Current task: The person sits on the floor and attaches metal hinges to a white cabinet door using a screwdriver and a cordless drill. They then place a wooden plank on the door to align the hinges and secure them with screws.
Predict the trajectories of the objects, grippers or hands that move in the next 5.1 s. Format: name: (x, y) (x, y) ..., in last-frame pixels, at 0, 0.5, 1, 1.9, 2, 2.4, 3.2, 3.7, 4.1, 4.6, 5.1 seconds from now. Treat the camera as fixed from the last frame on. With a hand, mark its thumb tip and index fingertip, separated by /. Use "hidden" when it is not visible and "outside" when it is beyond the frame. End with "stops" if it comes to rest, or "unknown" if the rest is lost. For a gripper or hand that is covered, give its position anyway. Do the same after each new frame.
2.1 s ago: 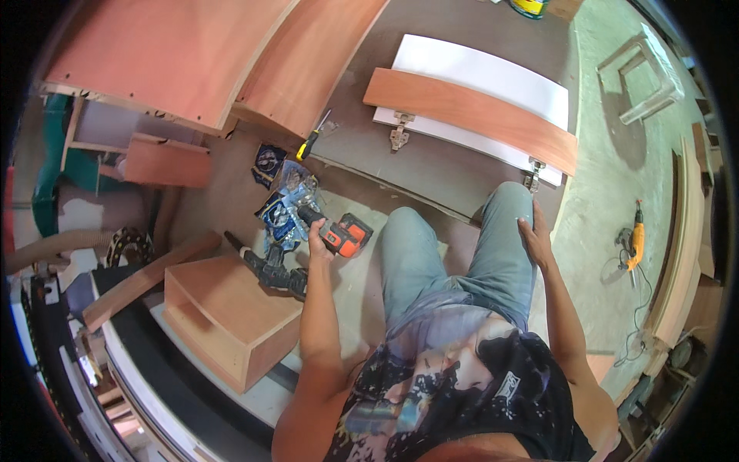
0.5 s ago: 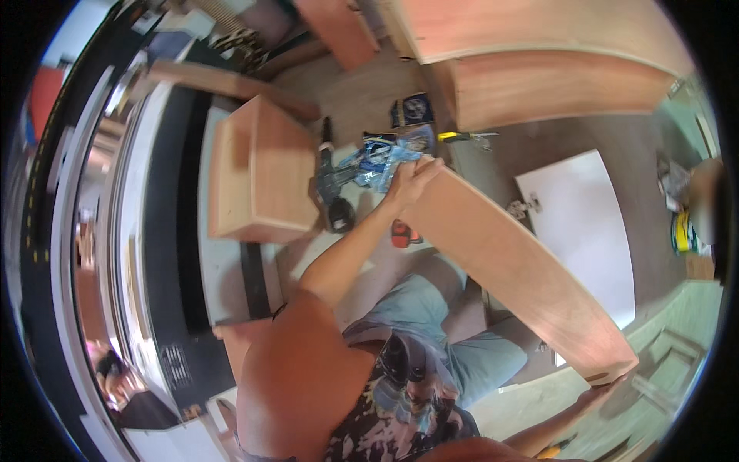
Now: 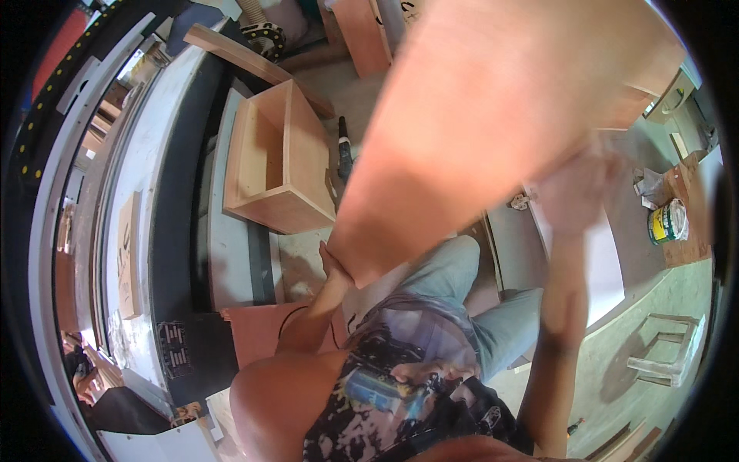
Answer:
long wooden plank: (473, 133) (261, 151) (273, 175) (380, 115) stops
white cabinet door: (595, 260) (595, 260) (595, 260) (595, 260) (595, 260) (584, 240) (583, 240) (583, 241) (576, 242) (598, 232) (611, 223)
metal cabinet hinge: (520, 201) (520, 201) (520, 201) (522, 201) (525, 201) (526, 201) (536, 193) (593, 172) stops
metal cabinet hinge: (559, 316) (559, 316) (559, 316) (545, 321) (548, 323) (553, 322) (565, 316) (567, 313) (621, 280) stops
left hand: (321, 242)/(351, 233) (271, 267)/(290, 252) (231, 272)/(253, 247) (514, 198)/(504, 191) (515, 205)/(507, 195) (522, 200)/(512, 199) (530, 165)/(518, 179) (525, 172)/(517, 185) (530, 185)/(519, 198) (567, 184)/(560, 186) (595, 186)/(586, 182)
right hand: (618, 161)/(570, 87) (286, 204)/(290, 189) (341, 233)/(336, 228) (538, 333)/(530, 338) (538, 331)/(531, 337) (554, 329)/(543, 335) (575, 345)/(559, 335) (584, 343)/(567, 330) (573, 330)/(556, 314) (603, 314)/(582, 306) (622, 298)/(608, 287)

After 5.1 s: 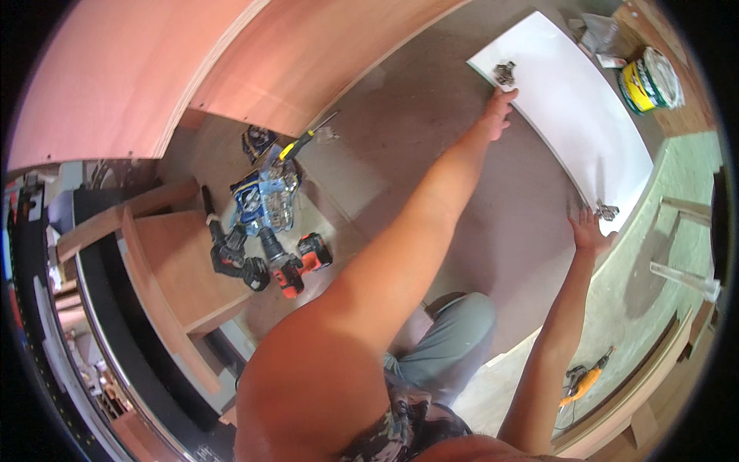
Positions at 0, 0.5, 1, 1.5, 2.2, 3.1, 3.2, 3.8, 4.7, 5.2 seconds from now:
white cabinet door: (572, 115) (583, 130) stops
blue and clear plastic hinge bag: (270, 201) (270, 201) (281, 197) (234, 195) (380, 356) (376, 366) (388, 361) (400, 362) (352, 389) (353, 360)
left hand: (519, 90)/(506, 83) (296, 208)/(306, 202) (294, 211)/(287, 214) (233, 208)/(232, 212) (338, 364)/(344, 350) (351, 340)/(353, 342) (354, 344)/(362, 337) (344, 336)/(351, 334) (352, 379)/(353, 382) (311, 357)/(315, 352)
right hand: (617, 232)/(595, 213) (490, 307)/(503, 292) (493, 313)/(508, 299) (491, 312)/(503, 302) (421, 358)/(408, 350) (425, 357)/(410, 347) (434, 355)/(421, 344) (468, 383)/(444, 374) (363, 371)/(366, 368) (380, 323)/(374, 323)

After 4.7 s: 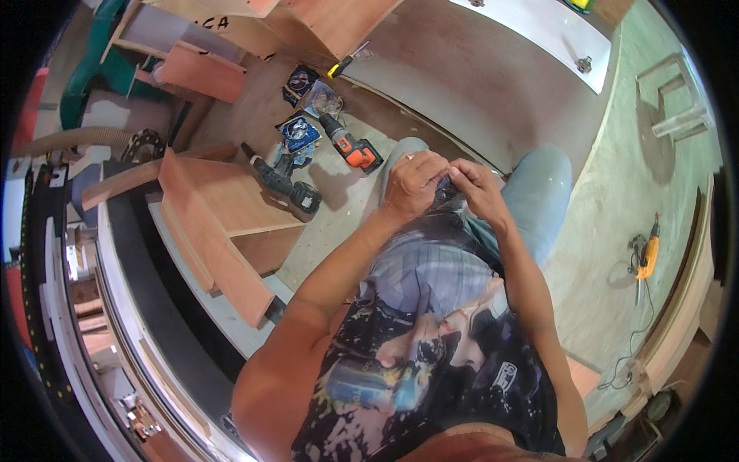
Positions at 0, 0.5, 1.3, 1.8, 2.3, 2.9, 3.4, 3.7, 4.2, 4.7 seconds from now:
blue and clear plastic hinge bag: (446, 191) (433, 191) (426, 190) (442, 164) (471, 142) (456, 129) (462, 126) (454, 140) (452, 136) (450, 143)
metal cabinet hinge: hidden hidden hidden hidden hidden (457, 113) (425, 51) (441, 75) (459, 78) (459, 78)
left hand: (443, 173)/(446, 167) (388, 199)/(391, 193) (409, 188)/(406, 177) (447, 150)/(436, 151) (469, 127)/(463, 121) (446, 94)/(439, 100) (400, 26)/(402, 34) (442, 81)/(437, 80) (439, 105)/(444, 101) (425, 136)/(429, 125)
right hand: (450, 168)/(451, 178) (447, 152)/(441, 163) (466, 150)/(457, 155) (469, 140)/(443, 144) (501, 126)/(462, 120) (490, 122)/(460, 113) (489, 130)/(461, 117) (481, 144)/(453, 132) (470, 140)/(455, 133) (472, 138)/(458, 133)

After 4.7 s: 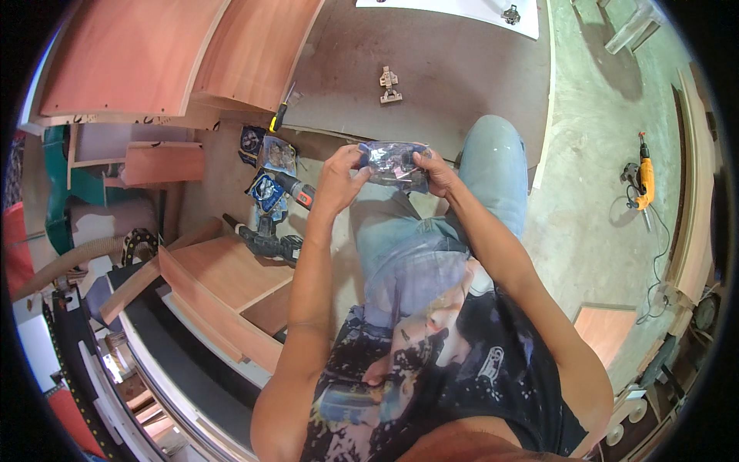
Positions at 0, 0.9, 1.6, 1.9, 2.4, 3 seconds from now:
blue and clear plastic hinge bag: (394, 165) (392, 175) (402, 151) (404, 159) (396, 169) (243, 137)
metal cabinet hinge: hidden hidden (340, 114) (347, 113) (356, 84) (356, 84)
left hand: (367, 169)/(367, 157) (379, 190)/(369, 175) (316, 129)/(321, 129) (354, 118)/(343, 119) (375, 168)/(368, 157) (241, 130)/(236, 140)
right hand: (412, 152)/(400, 149) (415, 156)/(400, 151) (434, 135)/(397, 138) (433, 141)/(404, 147) (423, 147)/(404, 157) (420, 156)/(413, 171)

